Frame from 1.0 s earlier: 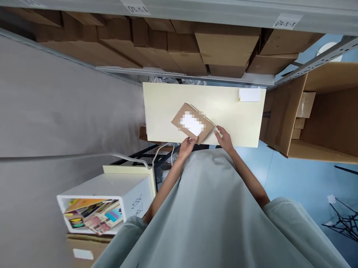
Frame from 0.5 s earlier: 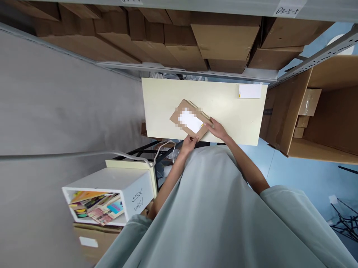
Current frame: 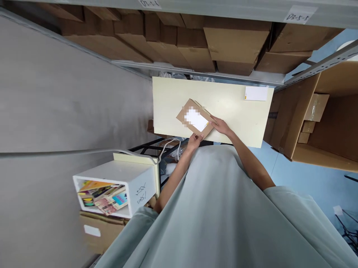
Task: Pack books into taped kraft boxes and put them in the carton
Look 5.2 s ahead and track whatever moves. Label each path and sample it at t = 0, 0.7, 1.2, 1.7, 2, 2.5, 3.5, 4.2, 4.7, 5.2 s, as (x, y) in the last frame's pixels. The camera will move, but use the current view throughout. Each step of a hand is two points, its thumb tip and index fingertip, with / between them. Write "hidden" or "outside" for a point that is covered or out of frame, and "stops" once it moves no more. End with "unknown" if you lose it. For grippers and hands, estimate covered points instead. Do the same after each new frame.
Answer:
small taped kraft box: (196, 119) (193, 106) (190, 112) (193, 112) (193, 107) (195, 114) (193, 112) (194, 109) (198, 111) (198, 112)
right hand: (209, 122)/(208, 116) (204, 117)/(208, 105) (191, 123)/(197, 108) (200, 113)/(212, 108) (205, 116)/(210, 111) (209, 111)/(216, 109) (197, 123)/(198, 111) (209, 121)/(212, 115) (211, 125)/(217, 120) (244, 105)/(244, 99)

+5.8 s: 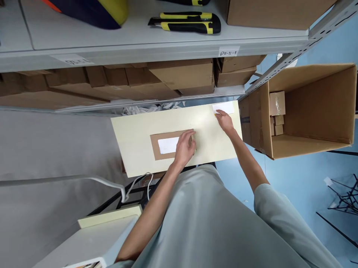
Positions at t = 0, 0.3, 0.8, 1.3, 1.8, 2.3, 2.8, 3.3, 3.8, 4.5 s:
white adhesive label: (223, 108) (226, 105) (238, 105) (247, 128) (228, 137) (134, 166) (135, 200) (91, 230) (91, 226) (60, 227)
left hand: (193, 139)/(197, 132) (208, 127)/(211, 119) (228, 118)/(230, 107) (227, 119)/(230, 108) (205, 157)/(207, 147) (130, 183)/(141, 183) (112, 211)/(132, 201) (57, 244)/(87, 226) (63, 239)/(83, 225) (64, 236)/(73, 229)
right hand: (216, 116)/(213, 115) (226, 104)/(225, 106) (246, 108)/(242, 111) (251, 129)/(247, 133) (224, 145)/(224, 145) (141, 190)/(138, 185) (124, 195)/(139, 186) (69, 224)/(112, 210) (69, 221)/(110, 206) (43, 247)/(68, 234)

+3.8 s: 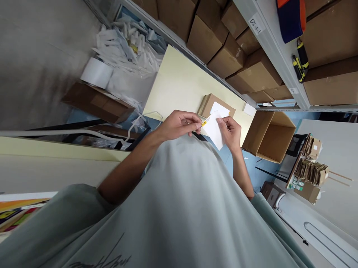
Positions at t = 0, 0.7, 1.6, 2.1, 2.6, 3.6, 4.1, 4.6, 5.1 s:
white adhesive label: (213, 130) (201, 119) (226, 121) (223, 119) (228, 118) (240, 122) (229, 125) (232, 122) (224, 118)
label backing paper: hidden hidden (110, 4) outside hidden hidden hidden hidden hidden
left hand: (204, 127)/(200, 127) (206, 126)/(201, 126) (112, 17)/(117, 24) (142, 19)/(138, 19) (230, 124)/(230, 120) (240, 121)/(234, 118) (236, 125)/(234, 120) (234, 126)/(226, 127) (226, 122)/(221, 125)
right hand: (218, 118)/(218, 126) (207, 124)/(206, 126) (234, 123)/(232, 127) (236, 124)/(233, 127) (240, 120)/(237, 122) (247, 126)/(244, 128) (232, 134)/(231, 137) (242, 125)/(241, 127) (232, 116)/(232, 117)

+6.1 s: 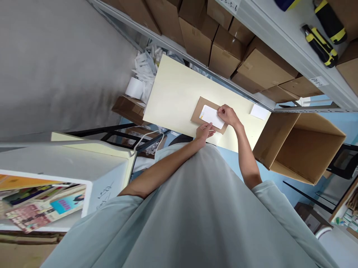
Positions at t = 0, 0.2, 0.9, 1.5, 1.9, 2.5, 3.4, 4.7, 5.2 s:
white adhesive label: (213, 117) (213, 117) (212, 116) (211, 116) (212, 117) (212, 117) (212, 117) (214, 114) (204, 130)
left hand: (213, 122)/(212, 126) (212, 122)/(211, 125) (211, 120)/(210, 124) (207, 117)/(208, 115) (203, 119)/(207, 108) (203, 118)/(207, 108) (209, 125)/(215, 116) unknown
right hand: (219, 113)/(219, 114) (219, 112)/(219, 114) (218, 112)/(216, 113) (218, 114)/(218, 110) (216, 123)/(222, 114) (219, 125)/(224, 116) (212, 124)/(216, 114) (219, 133)/(226, 125) (225, 126)/(226, 124)

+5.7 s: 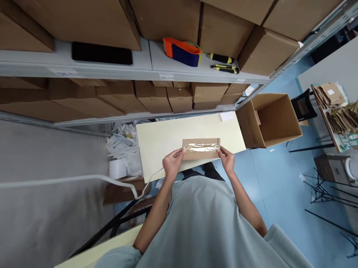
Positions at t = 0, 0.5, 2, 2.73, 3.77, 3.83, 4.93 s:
small taped kraft box: (201, 149) (236, 156) (283, 114) (259, 105) (263, 108) (263, 108) (260, 109)
left hand: (185, 150)/(183, 149) (225, 153)/(220, 149) (283, 118)/(277, 118) (278, 128)/(276, 130) stops
right hand: (218, 150)/(218, 146) (253, 168)/(252, 161) (287, 119)/(287, 111) (258, 109)/(255, 105) unknown

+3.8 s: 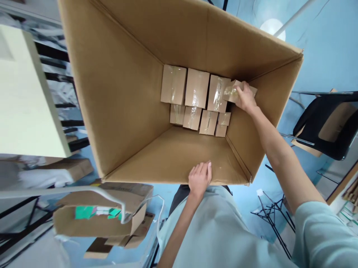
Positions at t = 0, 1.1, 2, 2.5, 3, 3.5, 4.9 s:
right hand: (232, 99)/(234, 87) (233, 85)/(244, 82) (232, 119)/(241, 111) outside/(14, 237) unknown

